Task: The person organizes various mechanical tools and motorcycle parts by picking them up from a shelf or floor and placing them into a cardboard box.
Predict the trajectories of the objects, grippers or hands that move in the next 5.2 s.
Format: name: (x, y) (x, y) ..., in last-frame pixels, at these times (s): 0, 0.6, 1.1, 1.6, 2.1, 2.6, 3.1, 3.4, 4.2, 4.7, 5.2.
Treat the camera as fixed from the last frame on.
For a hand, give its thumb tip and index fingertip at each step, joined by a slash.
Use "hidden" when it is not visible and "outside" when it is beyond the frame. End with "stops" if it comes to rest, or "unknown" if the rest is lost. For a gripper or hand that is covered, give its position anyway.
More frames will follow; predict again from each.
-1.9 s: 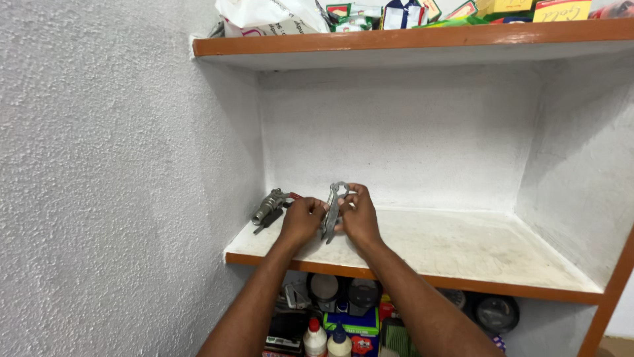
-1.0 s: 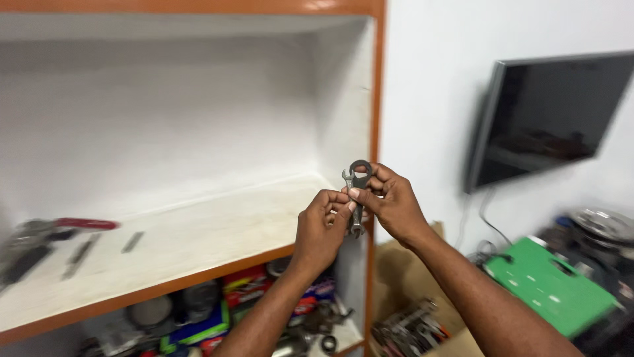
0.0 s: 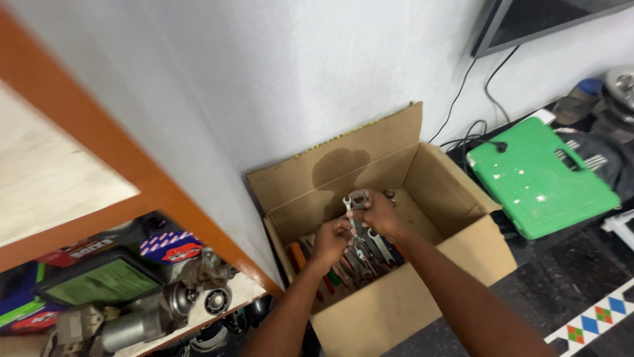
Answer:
bunch of metal wrenches: (355, 218) (353, 246) (361, 252) hidden hidden hidden hidden hidden hidden hidden hidden
left hand: (351, 232)/(355, 231) (351, 265)/(352, 260) (348, 258)/(352, 252) (344, 220)/(344, 210) (254, 273)/(256, 233) unknown
right hand: (349, 215)/(351, 201) (357, 245)/(363, 240) (359, 228)/(366, 229) (375, 192)/(370, 186) (321, 148)/(313, 122) unknown

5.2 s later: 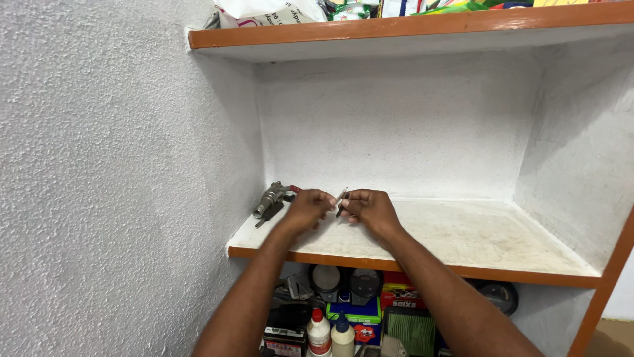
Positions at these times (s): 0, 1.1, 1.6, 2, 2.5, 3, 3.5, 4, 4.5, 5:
short dark metal bit: (342, 205) (538, 231) outside hidden hidden hidden hidden hidden hidden hidden
short thin metal bit: (338, 199) (532, 233) outside hidden hidden hidden hidden hidden hidden hidden
left hand: (333, 204)/(334, 207) (536, 243)/(529, 238) outside outside outside outside outside outside (401, 210)/(399, 207) (289, 219)/(285, 217)
right hand: (347, 203)/(342, 201) (545, 231)/(537, 227) outside outside outside outside outside outside (401, 197)/(389, 189) (353, 209)/(345, 203)

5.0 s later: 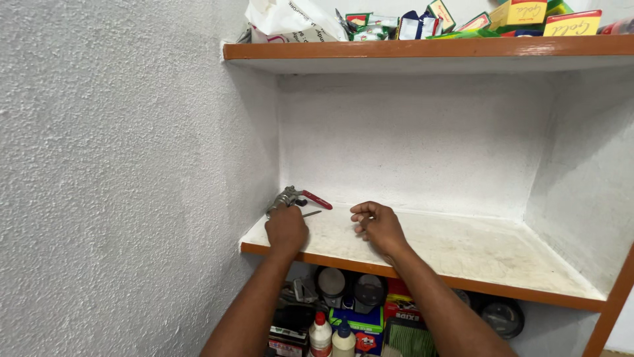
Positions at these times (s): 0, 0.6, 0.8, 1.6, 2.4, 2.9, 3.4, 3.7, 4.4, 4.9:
long thin metal rod: (309, 214) (325, 201) (349, 205) (581, 261) outside hidden hidden hidden hidden hidden
left hand: (298, 224)/(294, 223) (310, 212)/(307, 213) (336, 218)/(335, 215) (575, 288)/(577, 286) outside outside outside outside outside (620, 287)/(633, 272)
right hand: (360, 219)/(353, 212) (352, 217)/(349, 212) (350, 208)/(350, 202) (592, 247)/(573, 244) outside outside outside outside outside outside

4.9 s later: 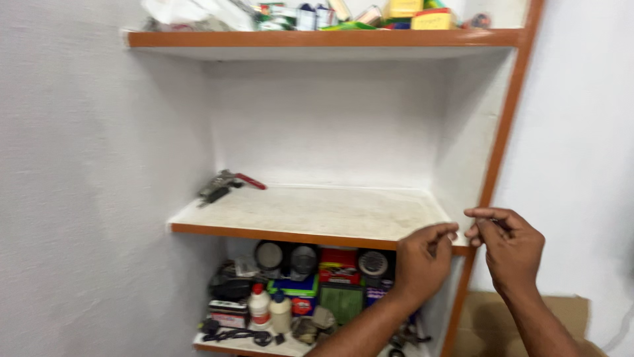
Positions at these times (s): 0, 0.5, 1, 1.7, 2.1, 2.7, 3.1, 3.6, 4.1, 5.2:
dark-handled screwdriver: (215, 195) (215, 195) (234, 197) (263, 200) (267, 183) (336, 176) (462, 217) (557, 333) hidden hidden
left hand: (447, 237)/(456, 226) (284, 198)/(287, 192) (221, 199)/(222, 200) (253, 207)/(253, 204) (243, 191)/(238, 175) (331, 175)/(334, 166) (462, 214)/(465, 201) (560, 339)/(554, 328) outside outside
right hand: (482, 219)/(474, 213) (298, 188)/(293, 183) (277, 202)/(273, 198) (280, 199)/(277, 195) (278, 198)/(277, 195) (348, 194)/(341, 189) (468, 238)/(457, 233) outside/(554, 353) outside outside

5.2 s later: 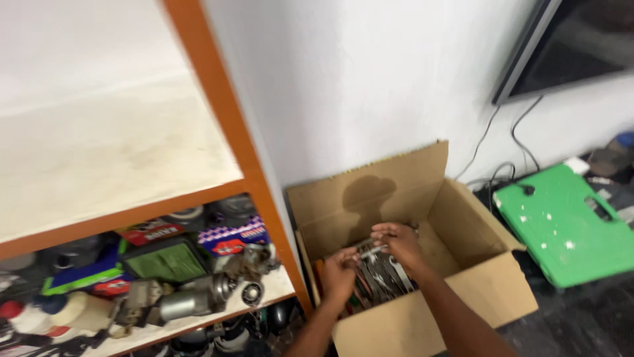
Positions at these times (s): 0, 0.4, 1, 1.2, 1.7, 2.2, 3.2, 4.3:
small black fitting: outside outside outside outside outside outside outside (36, 139)
left hand: (352, 257)/(355, 250) (344, 222)/(352, 204) outside outside outside outside outside outside
right hand: (382, 238)/(374, 230) (371, 171)/(367, 164) outside outside outside outside outside outside

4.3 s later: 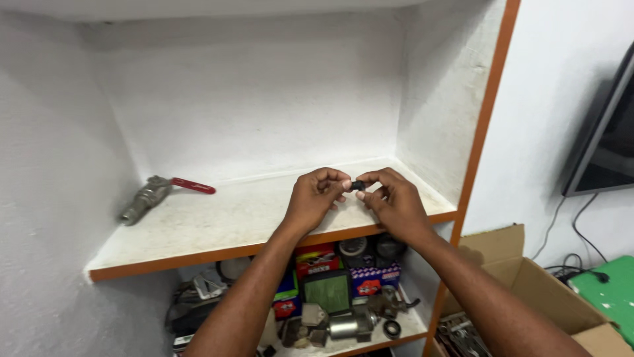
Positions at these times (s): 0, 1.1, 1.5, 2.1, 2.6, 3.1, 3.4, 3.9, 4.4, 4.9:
metal ball valve with red handle: (150, 195) (150, 195) (150, 195) (150, 195) (150, 195) (150, 195) (158, 191) (176, 175) (265, 169) (441, 167)
left hand: (348, 184)/(348, 182) (454, 344)/(451, 341) (455, 348)/(457, 343) (507, 257)/(507, 245) (350, 197)/(344, 179) (166, 213)/(155, 197) (164, 206)/(152, 211) (173, 198)/(160, 200) (247, 195)/(233, 180) (420, 195)/(410, 172)
right hand: (359, 196)/(358, 183) (480, 348)/(480, 343) (477, 332)/(473, 333) (521, 228)/(516, 224) (348, 175)/(343, 166) (231, 202)/(228, 200) (230, 206)/(228, 202) (231, 203)/(234, 189) (281, 186)/(288, 158) (452, 206)/(485, 151)

